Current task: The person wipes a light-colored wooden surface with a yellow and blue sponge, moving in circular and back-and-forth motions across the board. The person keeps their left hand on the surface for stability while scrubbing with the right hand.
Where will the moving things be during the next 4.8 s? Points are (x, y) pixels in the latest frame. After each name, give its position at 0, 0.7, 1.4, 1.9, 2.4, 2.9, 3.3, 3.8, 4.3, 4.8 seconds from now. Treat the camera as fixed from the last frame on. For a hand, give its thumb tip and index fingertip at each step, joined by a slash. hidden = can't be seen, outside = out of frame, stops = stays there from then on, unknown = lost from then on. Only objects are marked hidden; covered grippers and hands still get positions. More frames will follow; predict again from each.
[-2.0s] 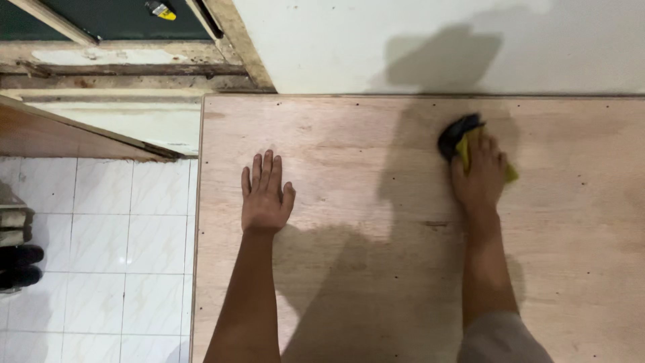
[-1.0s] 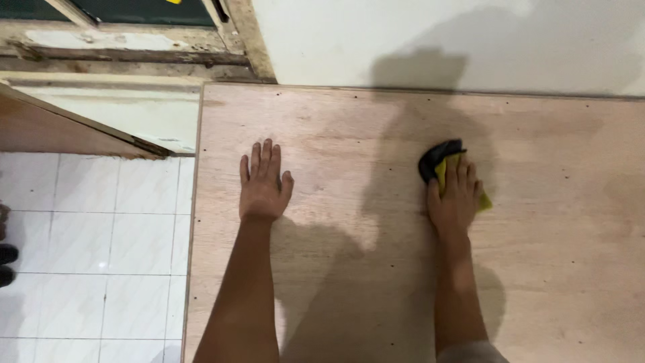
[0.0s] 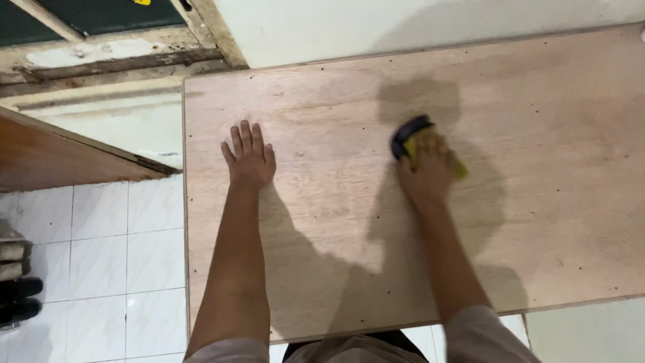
yellow and dark blue sponge cloth: (425, 147) (414, 244) (332, 283) (435, 245) (351, 302) (414, 261) (340, 296) (428, 260) (395, 297) (423, 236)
left hand: (270, 146)/(254, 124) (306, 248)/(286, 220) (301, 271)/(285, 242) (308, 279)/(287, 248) (306, 278)/(288, 248) (305, 276)/(287, 246) (304, 275)/(287, 245) (307, 278)/(287, 247) stops
right hand: (404, 159)/(424, 134) (402, 265)/(410, 236) (321, 306)/(317, 277) (415, 250)/(432, 228) (348, 321)/(343, 297) (397, 267)/(414, 248) (331, 312)/(330, 289) (412, 268)/(426, 249) (387, 310)/(387, 289) (409, 247)/(422, 227)

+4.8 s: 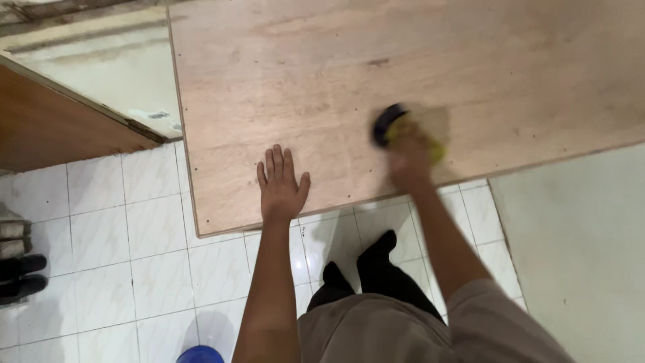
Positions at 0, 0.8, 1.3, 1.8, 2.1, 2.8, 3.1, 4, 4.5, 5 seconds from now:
yellow and dark blue sponge cloth: (404, 133) (451, 118) (380, 166) (463, 98) (388, 143) (452, 100) (373, 158) (359, 97) (446, 76) (346, 83)
left hand: (306, 173)/(284, 148) (327, 172)/(306, 150) (334, 160)/(319, 145) (348, 177)/(325, 158) (351, 179)/(329, 160) (352, 174)/(325, 160) (346, 164)/(325, 153) (343, 136)/(321, 121) (341, 115)/(317, 98) (337, 110)/(314, 95)
right hand: (393, 146)/(402, 127) (439, 132)/(446, 109) (380, 184)/(368, 165) (447, 110)/(451, 88) (384, 166)/(373, 143) (436, 113)/(443, 90) (373, 179)/(359, 159) (355, 118)/(349, 95) (437, 94)/(441, 71) (342, 105)/(335, 83)

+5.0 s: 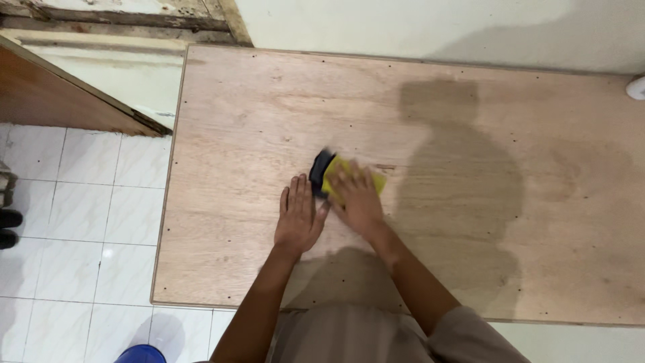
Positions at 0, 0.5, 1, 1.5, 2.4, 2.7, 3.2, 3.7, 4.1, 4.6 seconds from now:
yellow and dark blue sponge cloth: (343, 175) (464, 162) (360, 146) (460, 147) (432, 149) (427, 99) (366, 176) (430, 117) (350, 171) (433, 143)
left hand: (324, 206)/(307, 179) (336, 178)/(322, 149) (328, 157)/(316, 132) (331, 159)/(314, 134) (331, 157)/(313, 133) (327, 155)/(312, 131) stops
right hand: (332, 199)/(332, 172) (445, 175)/(462, 153) (349, 169)/(347, 143) (443, 160)/(458, 139) (422, 169)/(430, 142) (411, 109)/(428, 90) (362, 198)/(355, 174) (413, 130)/(426, 108) (341, 189)/(336, 164) (419, 157)/(428, 134)

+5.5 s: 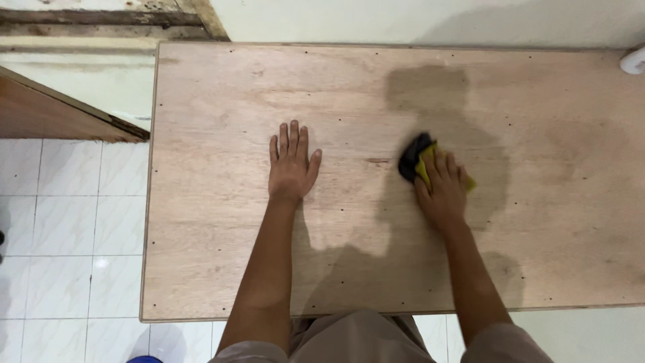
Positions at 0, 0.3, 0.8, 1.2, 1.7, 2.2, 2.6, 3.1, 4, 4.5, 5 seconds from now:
yellow and dark blue sponge cloth: (431, 163) (364, 139) (407, 197) (389, 127) (390, 209) (388, 106) (354, 175) (424, 98) (435, 85) (340, 113) (410, 75)
left hand: (319, 152)/(302, 128) (318, 152)/(303, 128) (318, 150)/(304, 125) (317, 149)/(302, 125) (318, 152)/(304, 127) (318, 153)/(303, 129) (320, 155)/(303, 130) (324, 122)/(303, 99) (326, 110)/(307, 87) (320, 105)/(302, 85) (324, 111)/(304, 87)
right hand: (418, 180)/(428, 155) (351, 159)/(360, 133) (399, 218)/(399, 190) (373, 146)/(386, 120) (382, 231)/(381, 202) (377, 123)/(386, 98) (350, 198)/(343, 173) (408, 111)/(421, 87) (417, 98)/(433, 76) (330, 134)/(327, 111) (391, 85)/(408, 59)

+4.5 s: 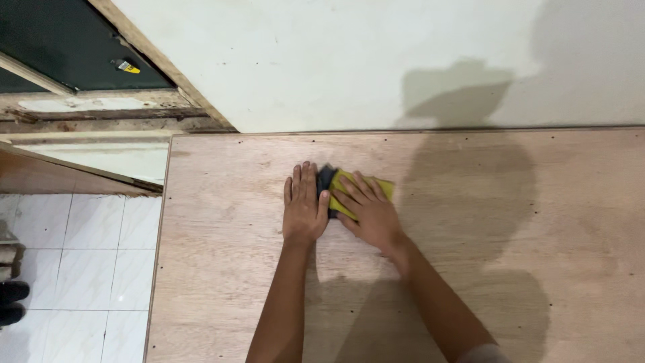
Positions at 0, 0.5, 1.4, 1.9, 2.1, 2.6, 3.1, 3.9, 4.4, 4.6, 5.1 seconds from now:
yellow and dark blue sponge cloth: (349, 193) (423, 153) (447, 157) (363, 215) (404, 232) (405, 158) (388, 227) (355, 226) (447, 166) (380, 160) (405, 219)
right hand: (338, 215)/(335, 190) (403, 163)/(421, 137) (426, 167)/(447, 144) (352, 240)/(351, 212) (396, 254)/(395, 224) (389, 173)/(405, 150) (381, 255)/(379, 227) (344, 251)/(343, 220) (426, 175)/(450, 149) (366, 182)/(373, 152) (401, 243)/(398, 217)

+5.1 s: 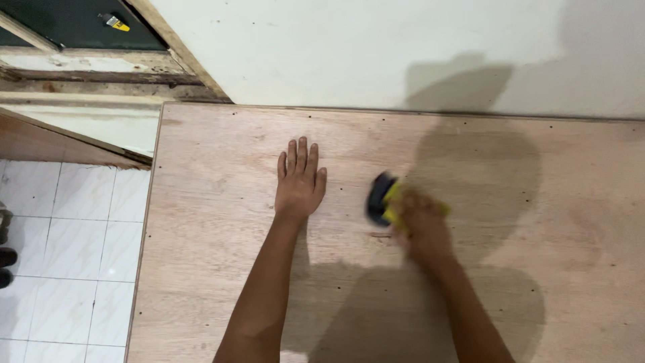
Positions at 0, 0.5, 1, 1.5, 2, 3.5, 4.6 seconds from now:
yellow and dark blue sponge cloth: (401, 204) (374, 141) (415, 223) (403, 135) (400, 239) (423, 138) (396, 131)
right hand: (395, 227)/(394, 201) (359, 160)/(365, 133) (410, 245)/(407, 214) (385, 149)/(401, 124) (391, 263)/(395, 232) (407, 151)/(426, 130) (380, 150)/(390, 124)

